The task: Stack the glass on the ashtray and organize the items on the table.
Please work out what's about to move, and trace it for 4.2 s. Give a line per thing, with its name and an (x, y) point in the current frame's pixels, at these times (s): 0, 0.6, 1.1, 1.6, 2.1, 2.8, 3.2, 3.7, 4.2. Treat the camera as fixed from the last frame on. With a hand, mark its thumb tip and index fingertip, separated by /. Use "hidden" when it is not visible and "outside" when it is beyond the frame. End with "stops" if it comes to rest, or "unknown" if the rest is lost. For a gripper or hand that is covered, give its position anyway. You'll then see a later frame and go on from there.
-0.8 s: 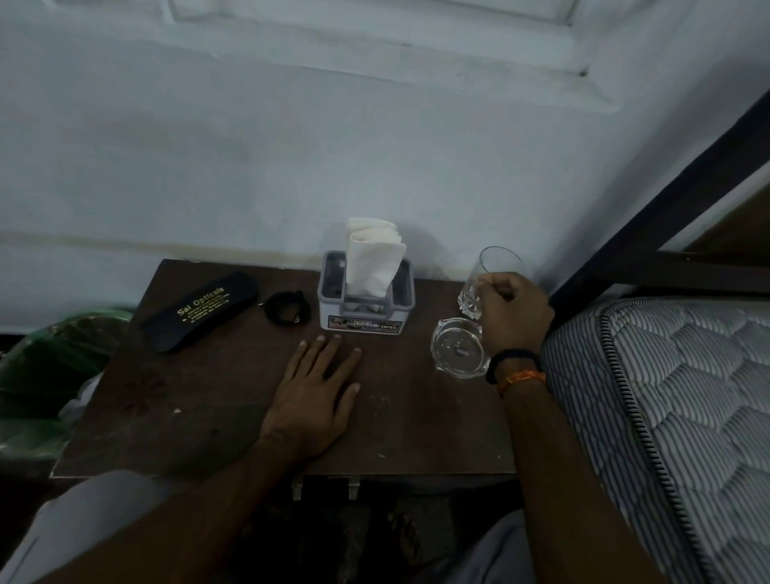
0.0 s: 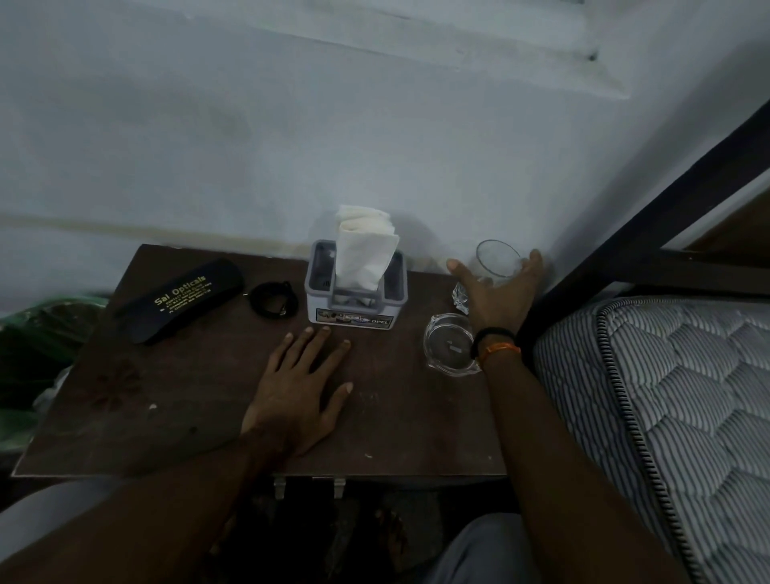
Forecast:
clear drinking glass: (486, 276) (491, 268) (480, 311) (467, 324) (468, 324) (473, 314) (477, 286) (477, 278) (476, 278)
round glass ashtray: (452, 344) (452, 344) (452, 344) (452, 344) (452, 344) (458, 334) (463, 305) stops
right hand: (449, 254)/(528, 251) (465, 256)/(523, 250) (454, 299)/(510, 285) (442, 320)/(495, 300) (440, 328)/(495, 300) (426, 355)/(475, 321) (430, 325)/(481, 299) (427, 320)/(482, 298) (391, 344)/(407, 326)

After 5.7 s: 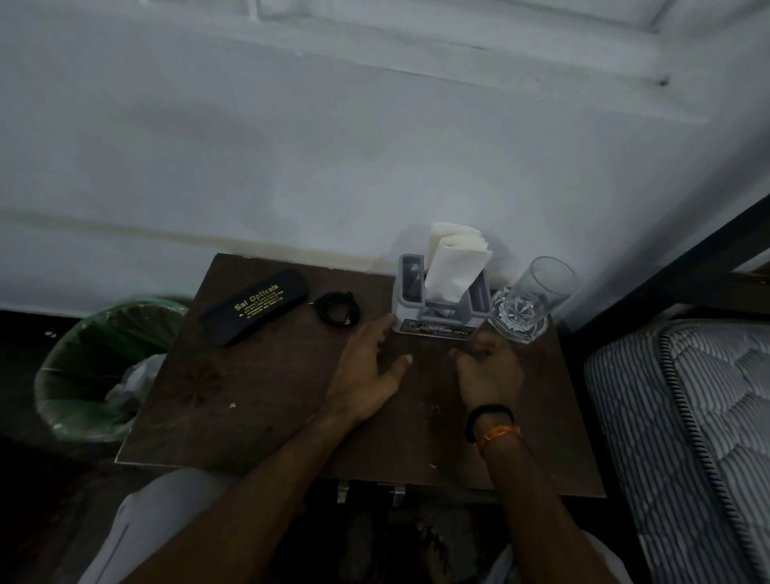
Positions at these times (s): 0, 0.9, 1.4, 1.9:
black eyeglass case with yellow lettering: (255, 306) (255, 301) (264, 298) (271, 296)
coiled black cable: (337, 309) (334, 306) (354, 303) (352, 302)
left hand: (409, 356)/(394, 312) (256, 325)/(250, 286) (244, 319)/(255, 274) (247, 313)/(263, 269)
right hand: (454, 352)/(471, 338) (332, 326)/(328, 308) (367, 322)/(355, 307) (361, 320)/(350, 306)

